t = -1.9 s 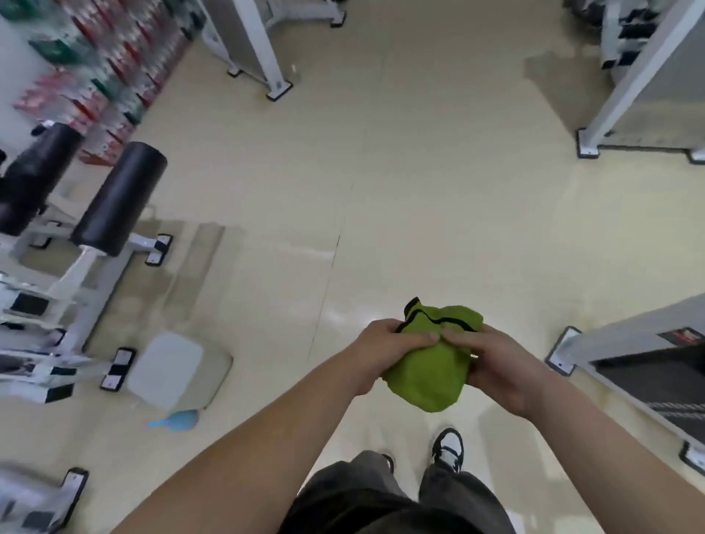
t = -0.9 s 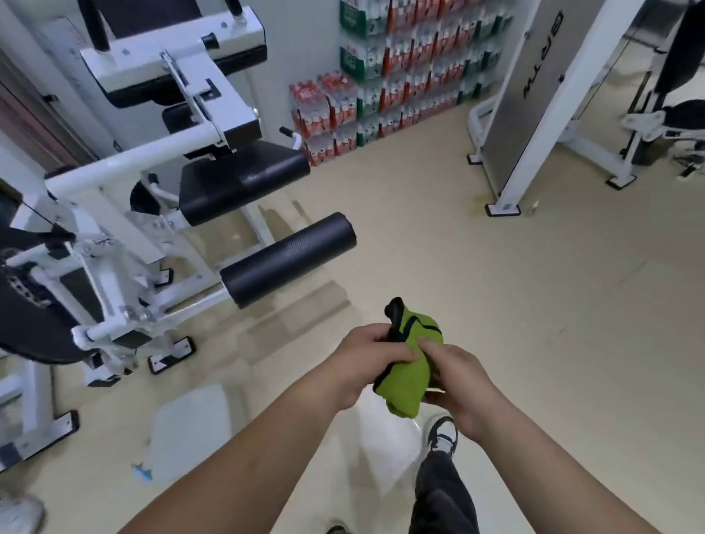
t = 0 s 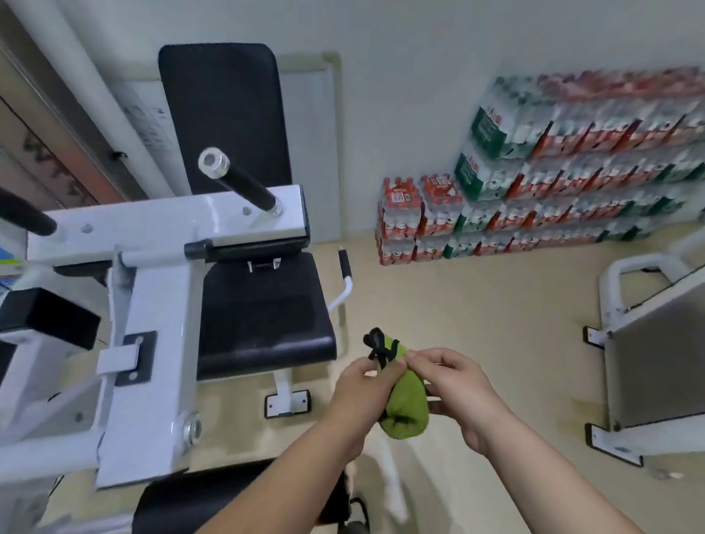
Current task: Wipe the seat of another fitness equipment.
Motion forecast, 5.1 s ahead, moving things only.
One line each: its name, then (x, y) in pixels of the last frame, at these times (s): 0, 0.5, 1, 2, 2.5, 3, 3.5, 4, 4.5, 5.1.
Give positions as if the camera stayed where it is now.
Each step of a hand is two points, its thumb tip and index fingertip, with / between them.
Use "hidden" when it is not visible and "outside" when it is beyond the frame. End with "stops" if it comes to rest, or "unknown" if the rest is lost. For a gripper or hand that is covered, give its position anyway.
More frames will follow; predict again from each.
green cleaning cloth with black trim: (401, 388) (397, 197) (298, 83) (237, 50) (241, 60) (236, 88) (203, 69) (247, 33) (247, 33) (229, 29)
left hand: (406, 360)/(400, 372) (391, 182)/(369, 175) (275, 61)/(299, 91) (239, 68)/(224, 40) (238, 79)/(226, 49) (239, 103)/(221, 83) (203, 62)/(175, 62) (253, 43)/(244, 27) (247, 36)/(241, 19) (225, 34)/(223, 33)
right hand: (407, 357)/(407, 368) (397, 177)/(390, 181) (296, 79)/(294, 69) (254, 34)/(256, 52) (256, 37)/(251, 49) (257, 34)/(261, 51) (254, 38)/(251, 51) stops

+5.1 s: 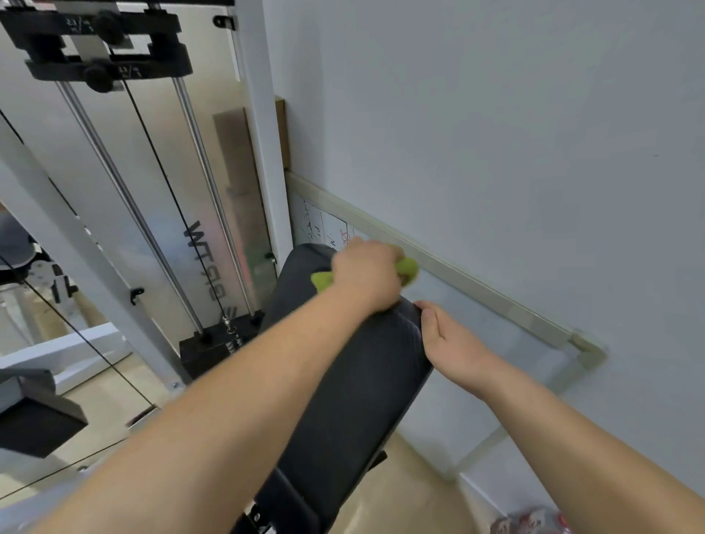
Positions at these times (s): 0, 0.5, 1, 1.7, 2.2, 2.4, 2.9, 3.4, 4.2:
green cleaning cloth with black trim: (403, 270) (364, 405) (310, 270) (295, 289) (251, 378) (257, 316) (310, 444) (314, 485) (323, 411)
left hand: (389, 275)/(392, 267) (364, 435)/(360, 401) (323, 289)/(297, 258) (310, 303)/(284, 286) (255, 381)/(233, 377) (265, 329)/(246, 309) (320, 444)/(293, 441) (296, 487)/(273, 494) (339, 434)/(312, 410)
right hand: (424, 308)/(409, 310) (433, 316)/(415, 310) (340, 272)/(342, 273) (338, 275)/(341, 262) (319, 279)/(339, 254) (319, 279)/(341, 254) (321, 281)/(344, 263) (323, 280)/(346, 261) (316, 284)/(345, 268)

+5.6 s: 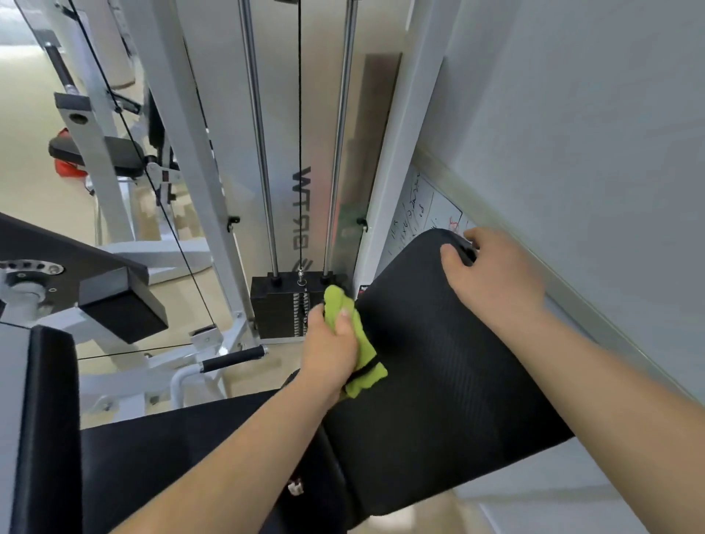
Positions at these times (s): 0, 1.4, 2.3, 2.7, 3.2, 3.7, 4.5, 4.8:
green cleaning cloth with black trim: (356, 341) (315, 345) (365, 426) (462, 474) (674, 483) (475, 480) (389, 526) (534, 466)
left hand: (343, 310)/(334, 307) (328, 320)/(330, 327) (374, 437)/(354, 418) (454, 445)/(481, 446) (504, 451)/(511, 380) (402, 477)/(418, 418) (381, 484)/(398, 431) (381, 483)/(396, 431)
right hand: (452, 246)/(469, 267) (418, 241)/(454, 226) (421, 253)/(444, 237) (441, 468)/(456, 418) (694, 454)/outside (477, 477)/(497, 476) (426, 494)/(427, 491) (584, 451)/(582, 457)

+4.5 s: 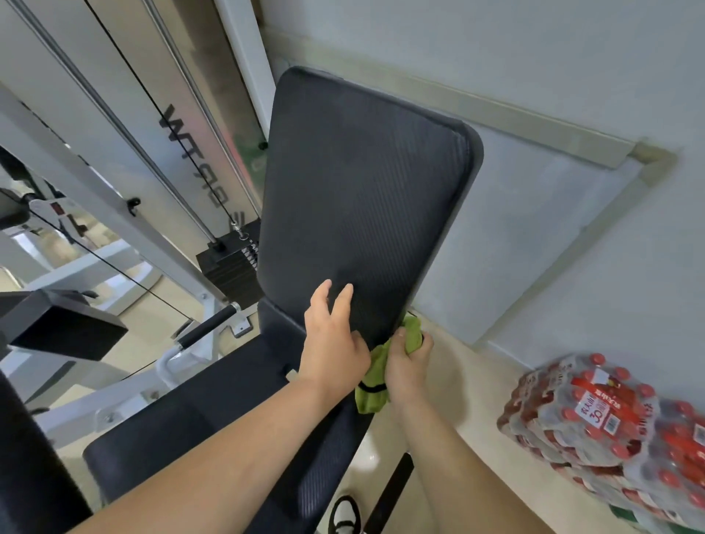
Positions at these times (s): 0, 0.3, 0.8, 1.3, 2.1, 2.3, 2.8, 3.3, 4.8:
green cleaning cloth with black trim: (382, 367) (458, 239) (382, 374) (451, 247) (344, 379) (339, 409) (284, 324) (273, 332) (332, 403)
left hand: (352, 333)/(349, 286) (352, 332)/(348, 287) (343, 344)/(339, 303) (366, 342)/(351, 287) (354, 360)/(345, 343) (323, 385)/(322, 391) (289, 322)/(277, 328) (273, 343)/(264, 339) (337, 412)/(333, 412)
right hand: (400, 326)/(405, 328) (488, 199)/(492, 208) (403, 332)/(404, 336) (462, 220)/(463, 222) (343, 347)/(320, 357) (319, 342)/(319, 340) (253, 298)/(253, 288) (276, 322)/(272, 300) (284, 330)/(271, 300)

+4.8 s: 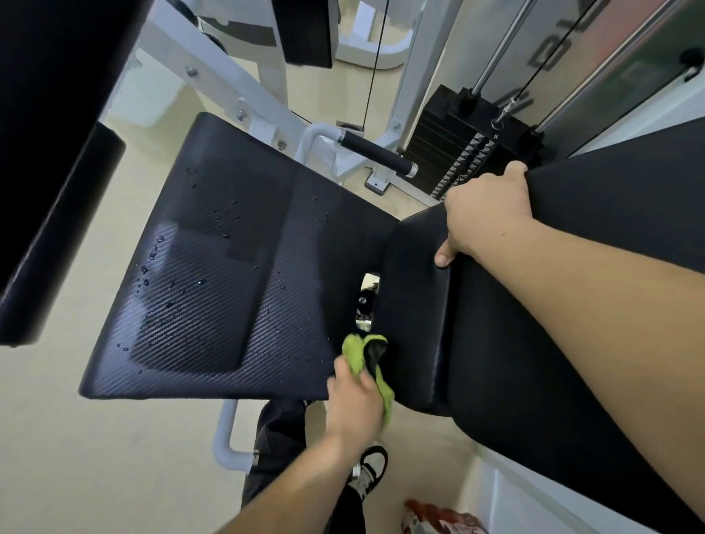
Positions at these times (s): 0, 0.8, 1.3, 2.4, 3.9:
green cleaning cloth with black trim: (369, 360) (419, 364) (411, 250) (428, 193) (337, 307)
left hand: (363, 373)/(359, 364) (431, 381)/(422, 368) (409, 242)/(404, 247) (433, 203)/(430, 201) (334, 344)/(333, 319)
right hand: (434, 261)/(466, 220) (435, 259)/(465, 218) (457, 215)/(463, 198) (459, 199)/(466, 188) (393, 388)/(393, 386)

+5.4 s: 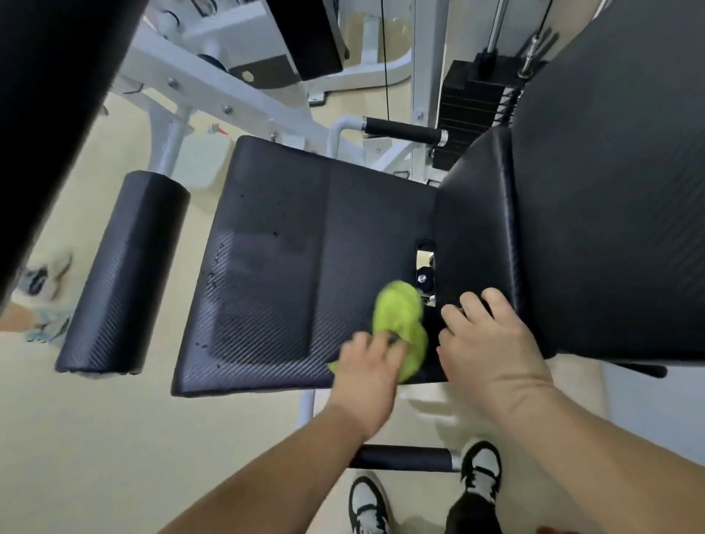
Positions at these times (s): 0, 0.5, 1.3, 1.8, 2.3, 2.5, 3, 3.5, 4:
green cleaning cloth with black trim: (398, 326) (252, 266) (391, 210) (315, 210) (378, 224) (404, 173) (220, 188) (363, 170) (455, 172)
left hand: (383, 380)/(399, 349) (281, 318)/(253, 287) (399, 252)/(401, 211) (331, 258)/(317, 240) (379, 285)/(393, 242) (397, 215)/(416, 187) (237, 192)/(211, 175) (366, 212)/(373, 173) (446, 181)/(458, 178)
right hand: (471, 352)/(474, 358) (407, 285)/(413, 286) (432, 199)/(441, 190) (421, 203)/(439, 193) (437, 195)/(440, 190) (434, 191)/(436, 186) (432, 192)/(433, 190) (428, 198)/(431, 189) (434, 181)/(433, 181)

